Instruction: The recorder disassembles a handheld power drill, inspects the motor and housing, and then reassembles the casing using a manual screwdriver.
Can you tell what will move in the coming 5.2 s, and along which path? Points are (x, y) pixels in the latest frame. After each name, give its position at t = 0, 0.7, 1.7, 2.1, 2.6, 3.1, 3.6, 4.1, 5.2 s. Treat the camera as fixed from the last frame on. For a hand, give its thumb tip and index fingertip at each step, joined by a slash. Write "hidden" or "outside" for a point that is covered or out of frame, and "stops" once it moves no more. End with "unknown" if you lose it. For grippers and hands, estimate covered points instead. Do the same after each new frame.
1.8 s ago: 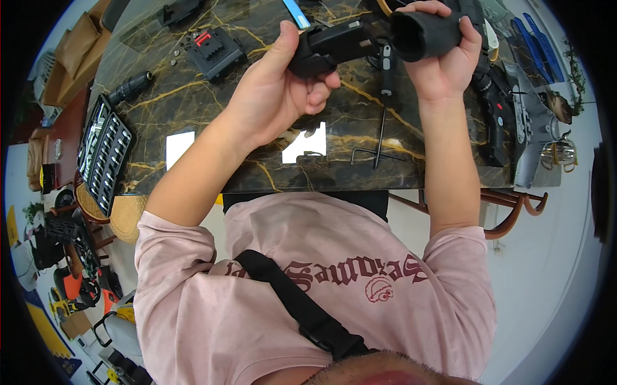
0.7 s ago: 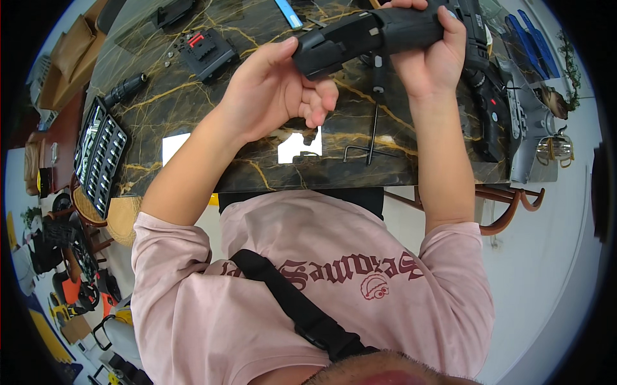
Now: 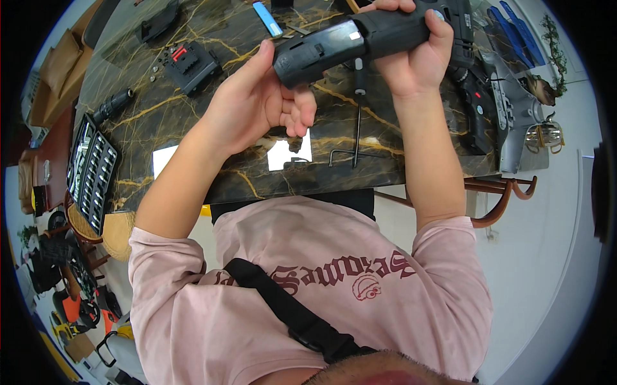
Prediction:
black cordless drill body: (429, 19) (416, 23) (373, 28) (406, 17) (413, 44) (412, 41) (414, 37) (429, 40) (380, 59)
black drill battery pack: (313, 55) (322, 84) (286, 106) (330, 69) (337, 127) (331, 124) (324, 116) (331, 127) (348, 178)
left hand: (259, 39)/(321, 76) (290, 66)/(334, 80) (250, 82)/(277, 46) (204, 66)/(233, 22) (265, 70)/(281, 44) (287, 77)/(296, 54) (304, 87)/(307, 63) (310, 91)/(311, 65) (331, 180)/(343, 48)
right hand: (433, 12)/outside (425, 29)/outside (359, 33)/(332, 21) (387, 20)/outside (416, 96)/(353, 40) (408, 89)/(355, 40) (403, 66)/(358, 13) (428, 83)/(396, 37) (426, 102)/(356, 106)

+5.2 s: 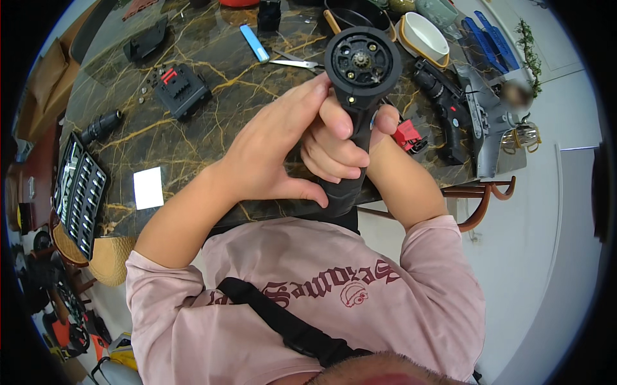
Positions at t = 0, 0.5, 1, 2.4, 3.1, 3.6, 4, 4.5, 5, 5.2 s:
black cordless drill body: (362, 91) (356, 95) (356, 95) (352, 89) (310, 103) (310, 104) (310, 103) (320, 90) (336, 72) (333, 72)
black drill battery pack: (336, 200) (333, 203) (333, 202) (319, 189) (312, 189) (309, 187) (309, 187) (307, 183) (301, 174) (300, 174)
left hand: (318, 202)/(329, 81) (315, 209)/(317, 78) (316, 210)/(318, 76) (293, 173)/(299, 65) (249, 87)/(291, 70) (253, 89)/(293, 73) (254, 90)/(292, 76) (246, 79)/(295, 53) (307, 133)/(301, 56) (308, 131)/(299, 54)
right hand: (404, 127)/(342, 136) (389, 133)/(339, 138) (388, 132)/(338, 133) (377, 129)/(298, 117) (320, 141)/(267, 114) (318, 142)/(265, 112) (319, 143)/(267, 115) (335, 130)/(276, 104) (346, 101)/(297, 79) (342, 98)/(295, 78)

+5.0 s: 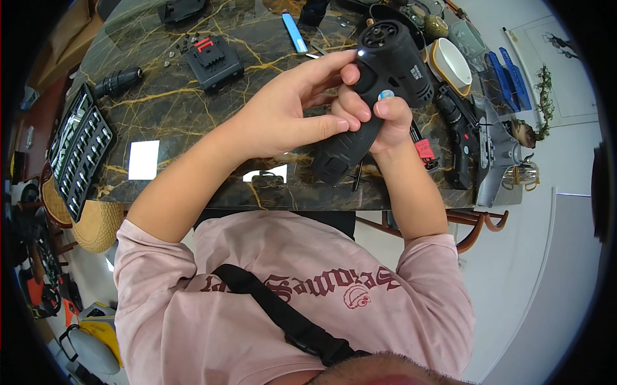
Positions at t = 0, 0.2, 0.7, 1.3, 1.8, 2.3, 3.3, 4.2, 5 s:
right hand: (388, 108)/(347, 76) (385, 104)/(344, 74) (389, 117)/(353, 86) (388, 116)/(357, 89) (389, 115)/(355, 86) (390, 117)/(351, 84) (392, 118)/(360, 91) (392, 117)/(349, 84) (393, 110)/(350, 78)

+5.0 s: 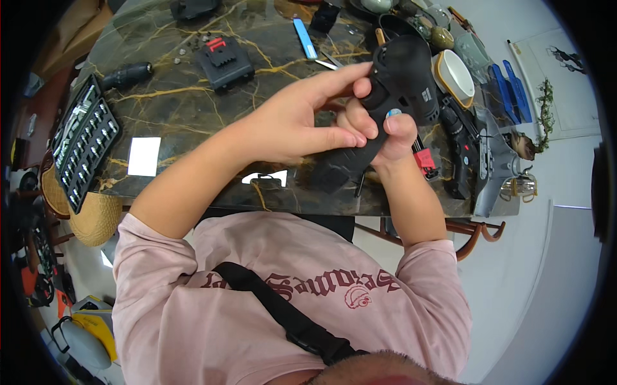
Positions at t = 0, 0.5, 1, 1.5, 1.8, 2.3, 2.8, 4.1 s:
black cordless drill body: (396, 92) (392, 84) (385, 81) (388, 81) (377, 85) (389, 106) (387, 104) (368, 110)
black drill battery pack: (328, 177) (346, 156) (343, 143) (345, 145) (339, 177) (351, 198) (332, 176) (325, 183)
black drill chuck and gearbox assembly: (127, 76) (127, 76) (127, 76) (127, 76) (124, 83) (144, 23) (296, 26) (292, 46)
left hand: (351, 145)/(370, 70) (347, 94)/(343, 56) (266, 169)/(266, 147) (190, 123)/(199, 103) (117, 85)/(126, 61) (141, 29)/(144, 19) (245, 19)/(282, 8) (309, 61)/(278, 8)
right hand: (399, 124)/(359, 92) (407, 85)/(366, 61) (400, 75)/(359, 55) (418, 77)/(361, 56) (418, 83)/(341, 71) (430, 96)/(355, 89) (386, 127)/(326, 86) (372, 137)/(313, 106)

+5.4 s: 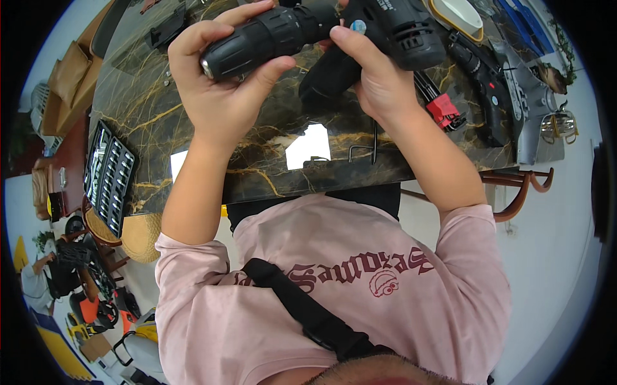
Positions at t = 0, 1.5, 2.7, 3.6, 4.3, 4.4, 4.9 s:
black cordless drill body: (381, 27) (374, 32) (349, 81) (363, 84) (343, 68) (344, 67) (344, 73)
black drill battery pack: (314, 92) (312, 104) (314, 135) (328, 127) (333, 133) (334, 133) (328, 142)
black drill chuck and gearbox assembly: (268, 40) (216, 62) (233, 76) (227, 68) (210, 52) (209, 53) hidden
left hand: (293, 63)/(224, 26) (228, 31)/(218, 1) (266, 46)/(251, 44) (266, 46)/(256, 37) (248, 34)/(244, 29) (249, 34)/(244, 30) (257, 36)/(249, 38)
right hand: (335, 28)/(346, 5) (336, 37)/(332, 14) (319, 140)/(301, 94) (319, 123)/(304, 91) (328, 109)/(304, 69) (328, 111)/(304, 71) (330, 118)/(303, 80)

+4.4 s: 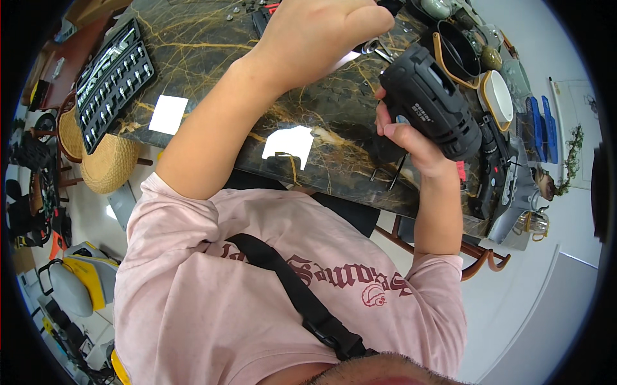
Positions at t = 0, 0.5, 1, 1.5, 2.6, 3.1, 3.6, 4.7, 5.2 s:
black cordless drill body: (420, 104) (422, 110) (421, 107) (421, 106) (441, 81) (456, 79) (468, 88) (405, 55) outside
black drill battery pack: (382, 150) (376, 156) (377, 155) (372, 162) (380, 150) (373, 140) (392, 135) hidden hidden
black drill chuck and gearbox assembly: (376, 27) hidden hidden hidden outside (168, 16) outside stops
left hand: (375, 30)/(378, 25) (388, 39)/(384, 36) (389, 44)/(385, 40) (389, 45)/(385, 42) outside outside outside (363, 123)/(342, 69) outside/(151, 5)
right hand: (388, 130)/(383, 86) (391, 138)/(380, 93) (392, 139)/(379, 95) (397, 142)/(374, 97) (443, 97)/(412, 65) (463, 107)/(442, 70) (471, 99)/(440, 55) (407, 129)/(404, 48) (412, 68)/(417, 53)

